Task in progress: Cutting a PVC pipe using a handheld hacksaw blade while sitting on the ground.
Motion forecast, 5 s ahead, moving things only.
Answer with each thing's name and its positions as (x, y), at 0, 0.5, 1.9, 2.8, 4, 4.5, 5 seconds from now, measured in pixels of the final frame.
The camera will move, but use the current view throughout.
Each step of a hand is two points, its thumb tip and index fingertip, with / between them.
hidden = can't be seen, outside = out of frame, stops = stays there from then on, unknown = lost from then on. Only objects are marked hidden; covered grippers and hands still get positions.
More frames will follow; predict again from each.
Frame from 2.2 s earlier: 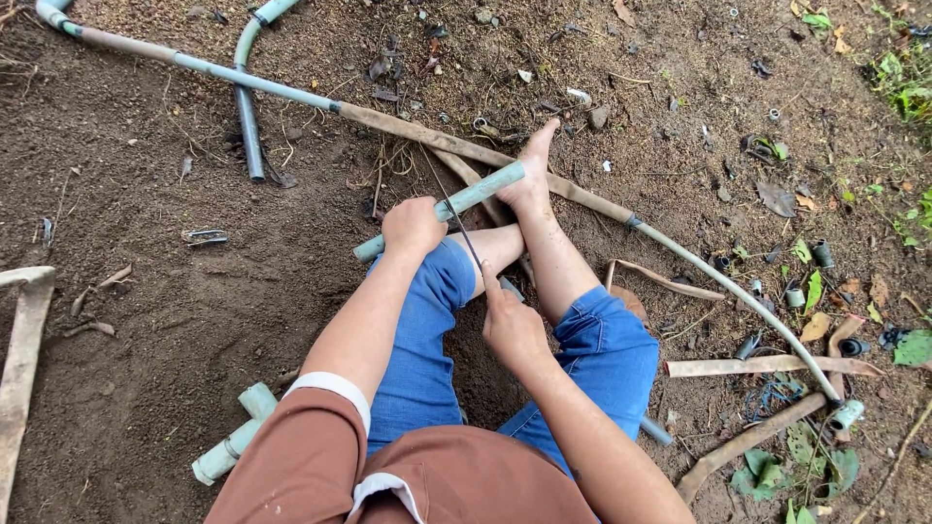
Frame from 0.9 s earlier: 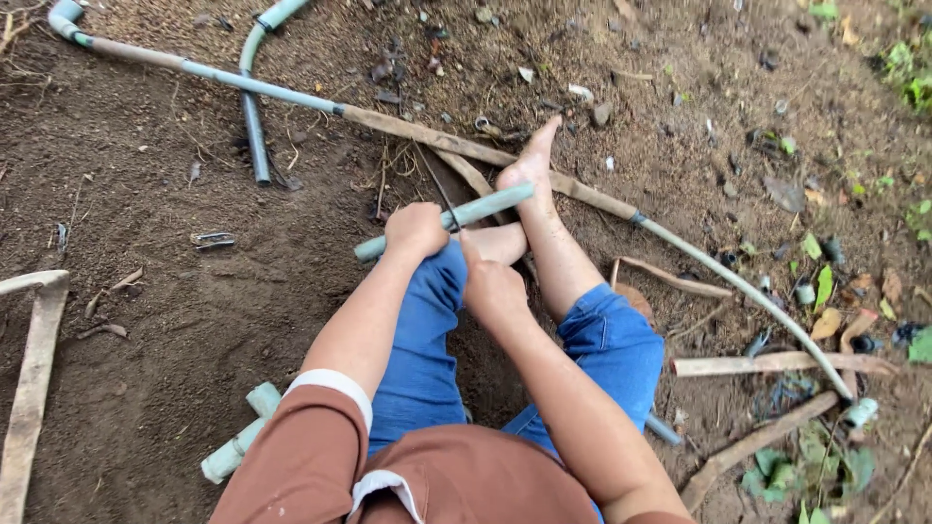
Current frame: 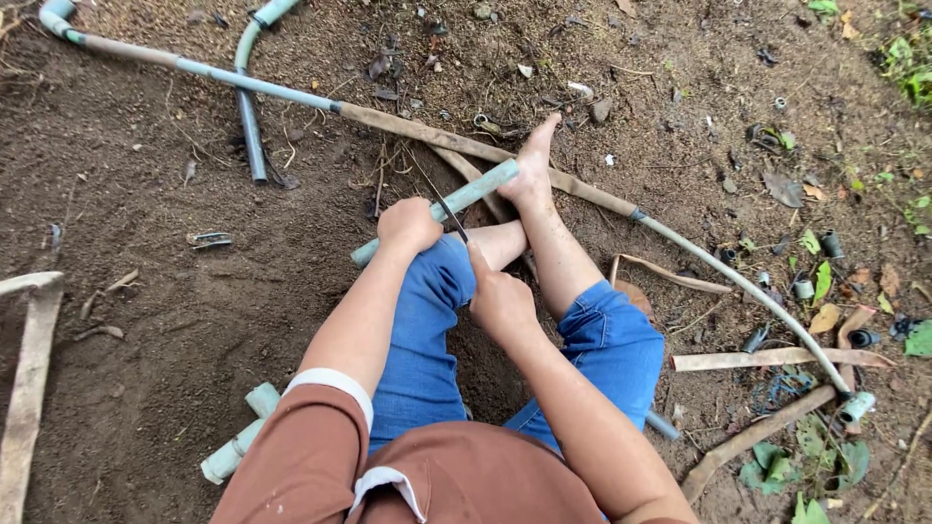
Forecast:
thin dark hacksaw blade: (444, 205) (437, 196) (440, 201) (462, 215) (452, 205) stops
right hand: (484, 287)/(474, 243) (473, 277)/(466, 232) (471, 276)/(464, 235) (492, 299)/(483, 261) (492, 291)/(479, 252) stops

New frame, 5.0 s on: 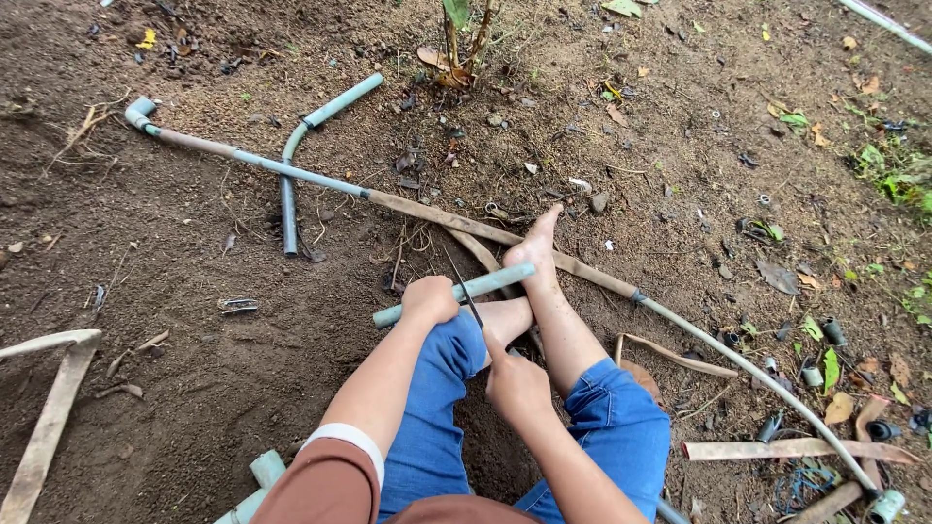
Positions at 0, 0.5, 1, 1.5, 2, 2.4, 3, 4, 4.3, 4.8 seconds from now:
thin dark hacksaw blade: (465, 290) (468, 295) (466, 288) (466, 277) (468, 281) (460, 274) (460, 262) (457, 259) (468, 289) (465, 274)
right hand: (499, 361)/(490, 325) (493, 372)/(489, 343) (495, 359)/(487, 325) (496, 354)/(486, 323) (494, 345)/(486, 315) (493, 347)/(485, 314) (485, 327)/(476, 299) (488, 334)/(478, 298) (497, 354)/(488, 322) (491, 348)/(482, 318)

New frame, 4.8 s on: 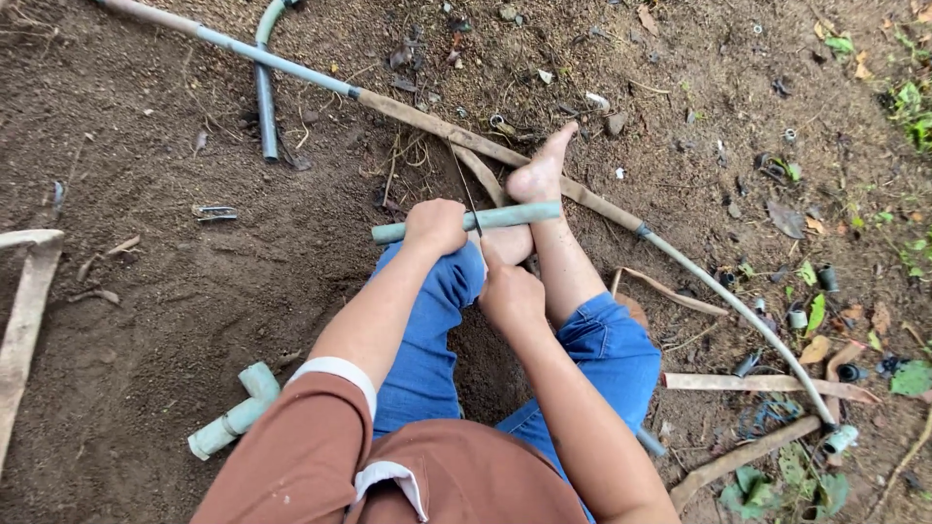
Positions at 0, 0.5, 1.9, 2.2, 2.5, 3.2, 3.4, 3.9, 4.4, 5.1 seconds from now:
thin dark hacksaw blade: (469, 196) (461, 196) (466, 198) (475, 232) (468, 200) (479, 234) (471, 210) (469, 200) (466, 199) (475, 228)
right hand: (491, 278)/(484, 246) (495, 277)/(486, 242) (492, 278)/(482, 243) (505, 313)/(492, 270) (490, 279)/(484, 252) (507, 312)/(501, 273) (492, 281)/(485, 246) (494, 276)/(488, 243) (491, 276)/(484, 250) (504, 301)/(497, 272)

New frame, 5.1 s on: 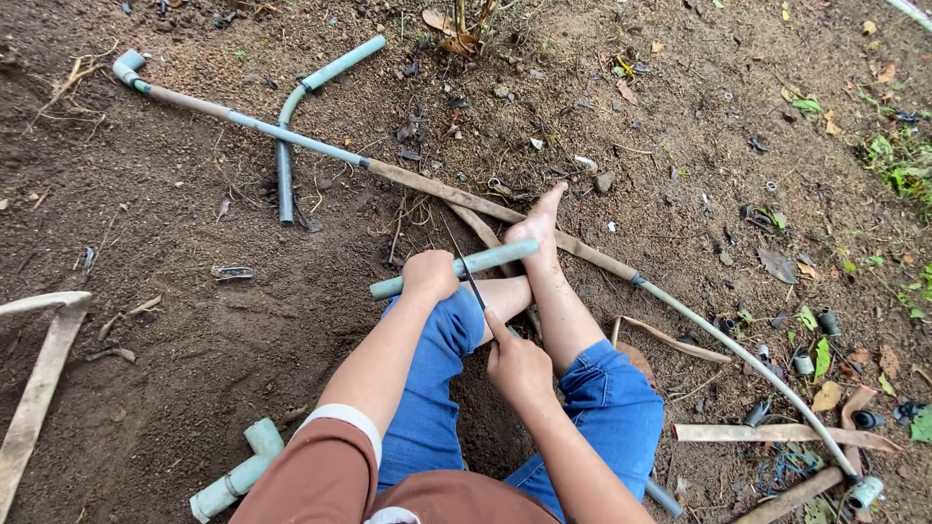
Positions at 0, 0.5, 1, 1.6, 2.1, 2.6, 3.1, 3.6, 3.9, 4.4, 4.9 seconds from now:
thin dark hacksaw blade: (467, 274) (468, 274) (463, 266) (464, 257) (465, 257) (459, 247) (464, 249) (456, 251) (459, 258) (454, 263) (457, 265)
right hand: (498, 341)/(490, 314) (499, 343)/(490, 317) (496, 339)/(487, 306) (488, 321)/(482, 297) (487, 320)/(484, 308) (485, 317)/(477, 296) (491, 319)/(483, 296) (486, 321)/(477, 295) (490, 328)/(480, 300) (490, 334)/(479, 303) (490, 336)/(480, 305)

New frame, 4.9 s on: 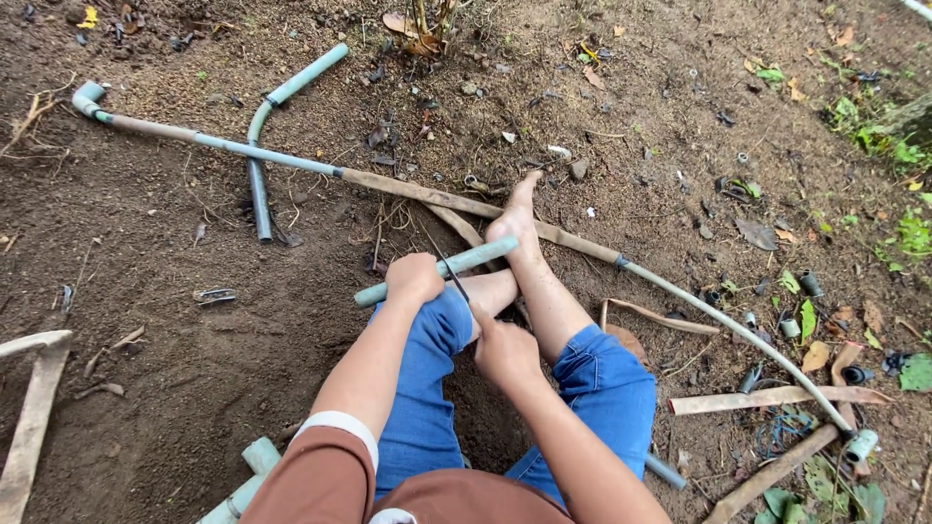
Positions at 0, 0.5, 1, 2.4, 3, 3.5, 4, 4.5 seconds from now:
thin dark hacksaw blade: (447, 268) (445, 259) (448, 268) (436, 270) (433, 255) (435, 258) stops
right hand: (484, 335)/(472, 305) (472, 323)/(467, 303) (473, 328)/(469, 300) (461, 339)/(455, 313) (457, 323)/(457, 294) (464, 328)/(459, 294) stops

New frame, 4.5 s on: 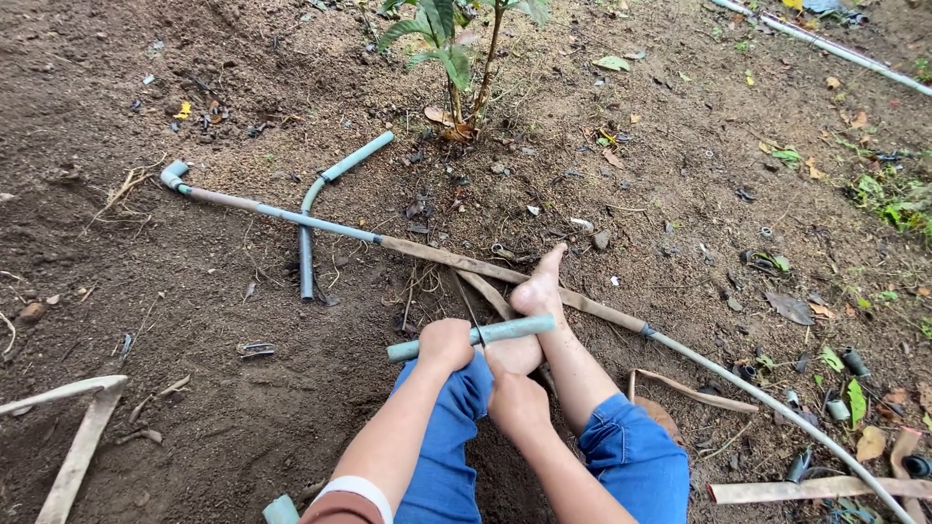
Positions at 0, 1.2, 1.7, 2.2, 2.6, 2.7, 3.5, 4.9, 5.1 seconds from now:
thin dark hacksaw blade: (472, 317) (471, 326) (475, 333) (475, 333) (476, 329) (480, 329) (475, 322) (477, 321) (481, 334)
right hand: (495, 383)/(493, 351) (507, 400)/(500, 373) (511, 403)/(503, 372) (506, 406)/(501, 381) (509, 405)/(497, 370) (507, 398)/(500, 370) (508, 396)/(498, 367) (505, 388)/(496, 358) (516, 412)/(508, 380)

